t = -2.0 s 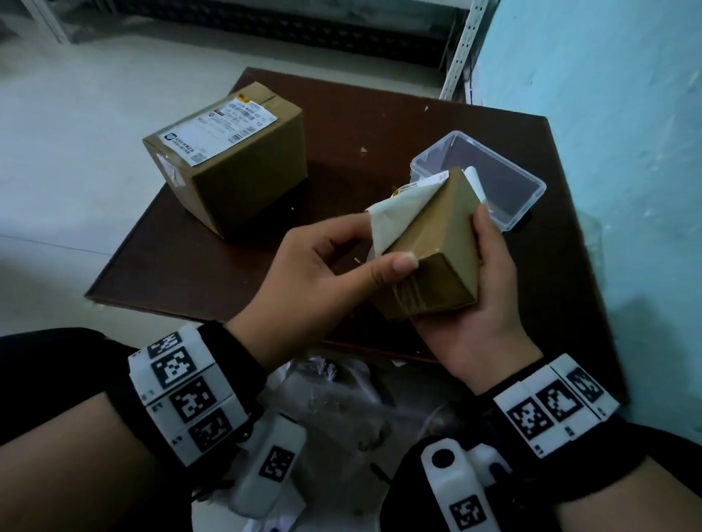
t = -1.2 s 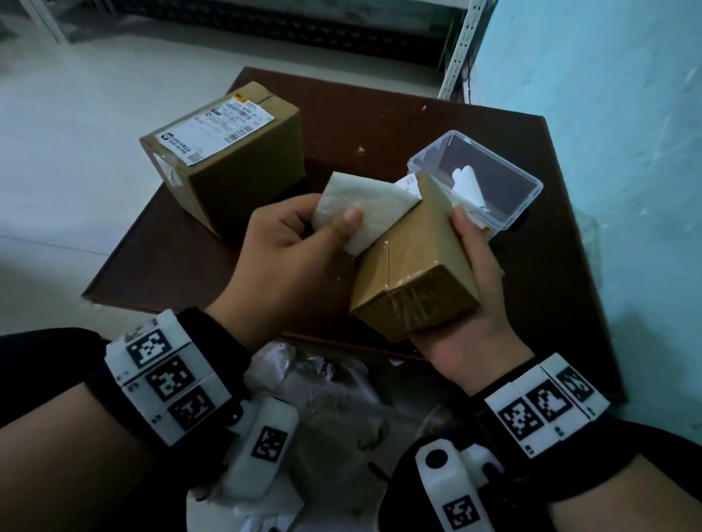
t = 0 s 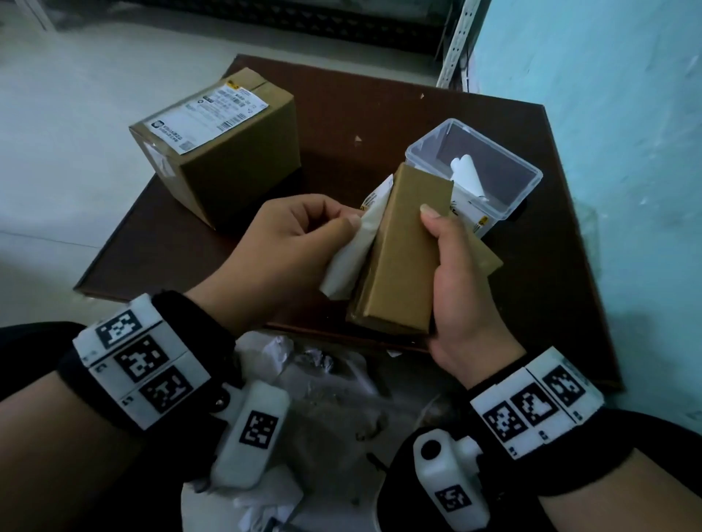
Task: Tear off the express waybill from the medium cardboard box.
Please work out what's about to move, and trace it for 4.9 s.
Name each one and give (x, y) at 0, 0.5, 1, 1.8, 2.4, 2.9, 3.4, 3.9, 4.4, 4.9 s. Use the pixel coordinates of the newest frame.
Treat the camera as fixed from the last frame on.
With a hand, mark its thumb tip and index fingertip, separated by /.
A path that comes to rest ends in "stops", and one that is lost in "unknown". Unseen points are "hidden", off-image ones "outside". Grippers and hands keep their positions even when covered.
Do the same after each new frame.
medium cardboard box: (401, 250) (391, 253) (387, 268) (377, 241) (385, 194) (405, 210) (416, 211) (408, 217) (374, 230) (357, 272)
white express waybill: (356, 241) (347, 244) (338, 258) (360, 190) (354, 163) (374, 185) (376, 189) (341, 198) (325, 189) (319, 185)
left hand: (352, 222)/(357, 235) (348, 218)/(356, 230) (352, 214)/(356, 222) (347, 222)/(357, 191) (348, 208)/(349, 214) (357, 195)/(367, 202) (341, 205)/(353, 203) (333, 205)/(344, 217) (330, 216)/(331, 238) (320, 200)/(323, 213)
right hand: (427, 211)/(403, 205) (414, 211)/(395, 199) (389, 212)/(399, 193) (331, 294)/(388, 207) (367, 242)/(394, 257) (411, 189)/(416, 165) (446, 194)/(444, 167) (418, 203)/(432, 176) (421, 207)/(390, 202) (370, 247)/(367, 224)

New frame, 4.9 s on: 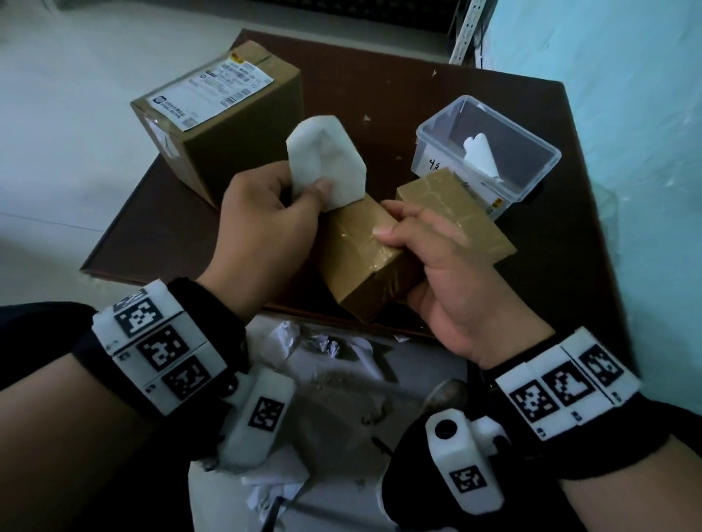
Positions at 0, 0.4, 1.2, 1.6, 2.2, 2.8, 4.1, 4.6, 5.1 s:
medium cardboard box: (364, 255) (367, 246) (371, 236) (367, 212) (392, 178) (392, 213) (382, 213) (385, 208) (401, 215)
white express waybill: (326, 162) (324, 149) (312, 130) (318, 125) (345, 171) (367, 160) (336, 188) (317, 177) (342, 177)
left hand: (326, 178)/(330, 192) (335, 181)/(324, 184) (335, 174)/(321, 157) (342, 155)/(337, 157) (346, 174)/(345, 182) (365, 187)/(369, 166) (324, 156)/(331, 168) (286, 137)/(310, 158) (353, 188)/(348, 195)
right hand: (379, 228)/(376, 204) (388, 223)/(383, 196) (402, 221)/(391, 195) (397, 224)/(402, 176) (362, 244)/(419, 161) (405, 202)/(417, 180) (351, 259)/(411, 168) (352, 264)/(419, 171) (351, 263)/(427, 189)

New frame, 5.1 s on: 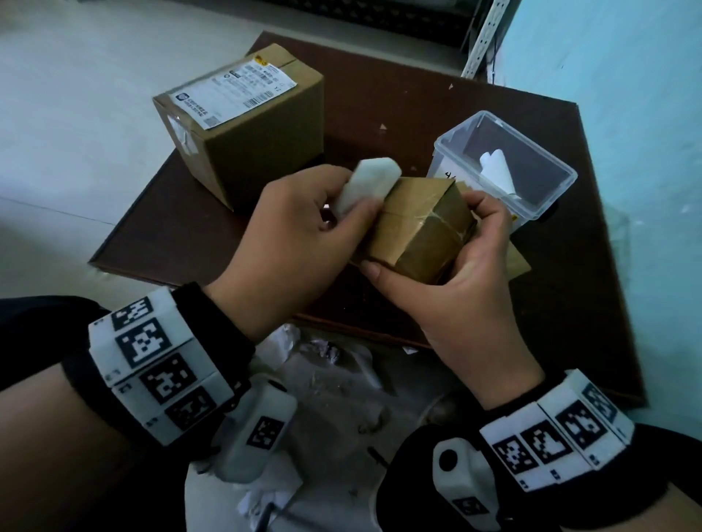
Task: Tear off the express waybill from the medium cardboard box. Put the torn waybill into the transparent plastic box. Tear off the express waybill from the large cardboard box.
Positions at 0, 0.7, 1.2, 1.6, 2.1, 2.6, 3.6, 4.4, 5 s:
medium cardboard box: (415, 226) (384, 230) (305, 226) stops
white express waybill: (366, 186) (281, 136) (351, 155) (399, 204) (479, 176) (500, 182) (552, 161) (527, 174) (510, 183)
left hand: (378, 198)/(370, 204) (251, 125)/(259, 118) (364, 183)/(359, 160) (415, 242)/(400, 191) (489, 200)/(445, 158) (479, 142)/(484, 189) (512, 157)/(493, 138) (439, 123)/(449, 183) (279, 111)/(293, 101)
right hand: (370, 273)/(450, 203) (355, 277)/(441, 209) (369, 260)/(420, 213) (418, 221)/(409, 213) (537, 174)/(495, 180) (514, 184)/(537, 158) (569, 164)/(566, 163) (501, 151)/(494, 157) (312, 107)/(300, 115)

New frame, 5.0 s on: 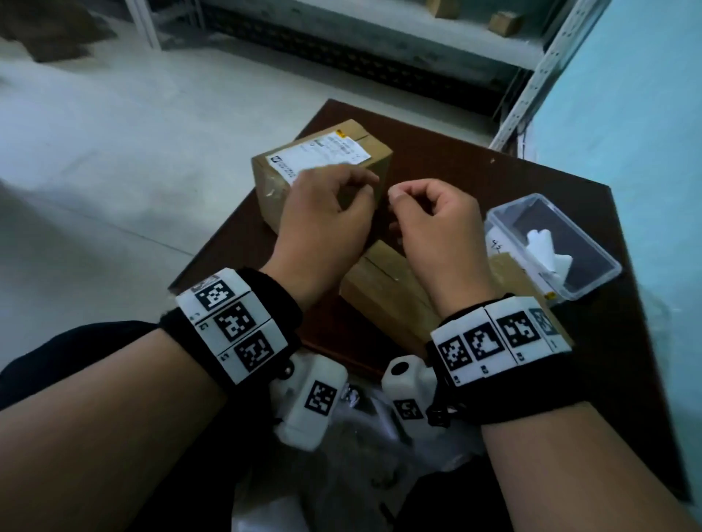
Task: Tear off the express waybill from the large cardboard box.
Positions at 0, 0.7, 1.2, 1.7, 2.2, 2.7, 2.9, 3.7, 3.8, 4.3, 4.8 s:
large cardboard box: (320, 170) (314, 176) (315, 142) (386, 117) (447, 143) (476, 198) (479, 199) (478, 178) (479, 179) (482, 194) (484, 194)
white express waybill with yellow corner: (318, 154) (313, 166) (310, 131) (387, 107) (453, 124) (484, 182) (486, 183) (461, 173) (461, 177) (459, 182) (455, 176)
left hand: (370, 187)/(381, 180) (282, 166)/(268, 169) (255, 127)/(281, 137) (342, 114)/(344, 100) (424, 141)/(408, 125) (460, 194)/(442, 173) (461, 198)/(444, 173) (489, 215)/(452, 176) (491, 218)/(451, 184) (478, 216)/(455, 192) (466, 221)/(468, 202)
right hand: (396, 187)/(385, 192) (323, 194)/(331, 190) (323, 169)/(346, 158) (432, 160)/(434, 139) (516, 167)/(488, 158) (534, 226)/(528, 199) (527, 236)/(534, 206) (534, 222)/(529, 181) (529, 224)/(530, 182) (515, 221)/(520, 188) (512, 227)/(516, 189)

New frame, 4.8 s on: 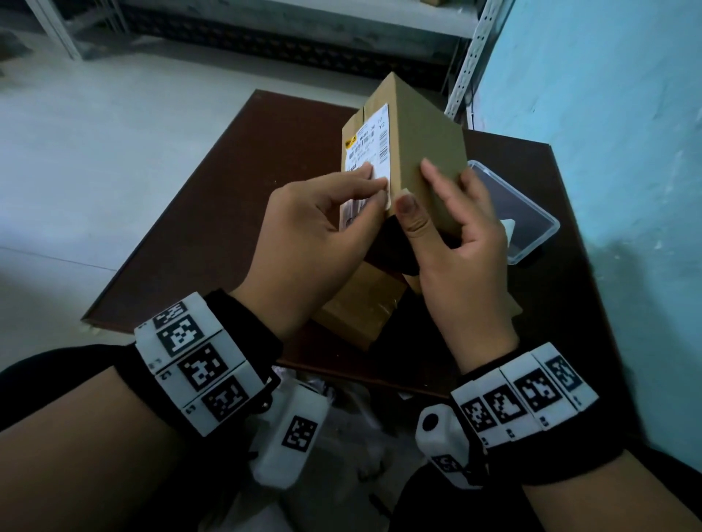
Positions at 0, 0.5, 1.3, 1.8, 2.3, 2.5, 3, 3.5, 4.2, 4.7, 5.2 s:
large cardboard box: (401, 167) (408, 167) (409, 170) (409, 173) (407, 172) (409, 172) (410, 169) (413, 166) (422, 173) (413, 202) (411, 203)
white express waybill with yellow corner: (367, 151) (371, 149) (372, 151) (371, 151) (371, 149) (372, 148) (372, 148) (376, 148) (380, 156) (372, 167) (373, 170)
left hand: (375, 198)/(377, 178) (380, 201)/(379, 182) (376, 202)/(379, 181) (366, 194)/(379, 176) (376, 198)/(377, 180) (374, 195)/(378, 183) (373, 198)/(370, 204) (377, 196)/(376, 196) (368, 183)/(373, 196) (379, 218)/(370, 225) (372, 216)/(369, 215)
right hand: (409, 197)/(423, 156) (408, 199)/(426, 157) (415, 194)/(428, 163) (420, 192)/(427, 165) (420, 197)/(428, 167) (418, 197)/(427, 167) (419, 194)/(427, 167) (418, 191)/(430, 166) (415, 206)/(446, 173) (425, 222)/(473, 182) (422, 223)/(466, 184)

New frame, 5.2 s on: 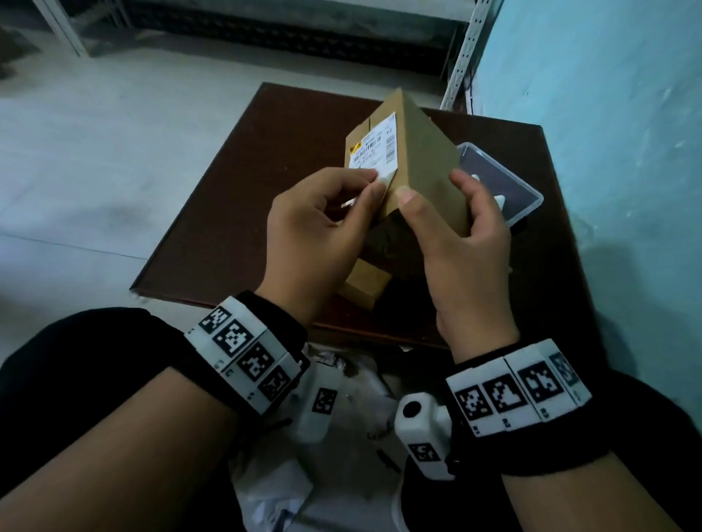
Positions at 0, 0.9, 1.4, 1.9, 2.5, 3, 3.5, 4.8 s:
large cardboard box: (404, 176) (409, 173) (420, 173) (435, 154) (441, 145) (495, 140) (473, 143) (461, 158)
white express waybill with yellow corner: (373, 150) (379, 156) (384, 167) (381, 145) (379, 140) (418, 117) (387, 144) (388, 151)
left hand: (373, 187)/(371, 187) (380, 180)/(367, 179) (357, 174)/(371, 194) (375, 189)/(369, 169) (385, 188)/(374, 170) (383, 198)/(377, 166) (376, 172)/(391, 174) (380, 184)/(382, 179)
right hand: (411, 188)/(450, 160) (413, 205)/(442, 178) (412, 208)/(452, 177) (388, 219)/(455, 172) (382, 232)/(445, 178) (452, 174)/(515, 144) (451, 185)/(491, 157) (453, 184)/(478, 166)

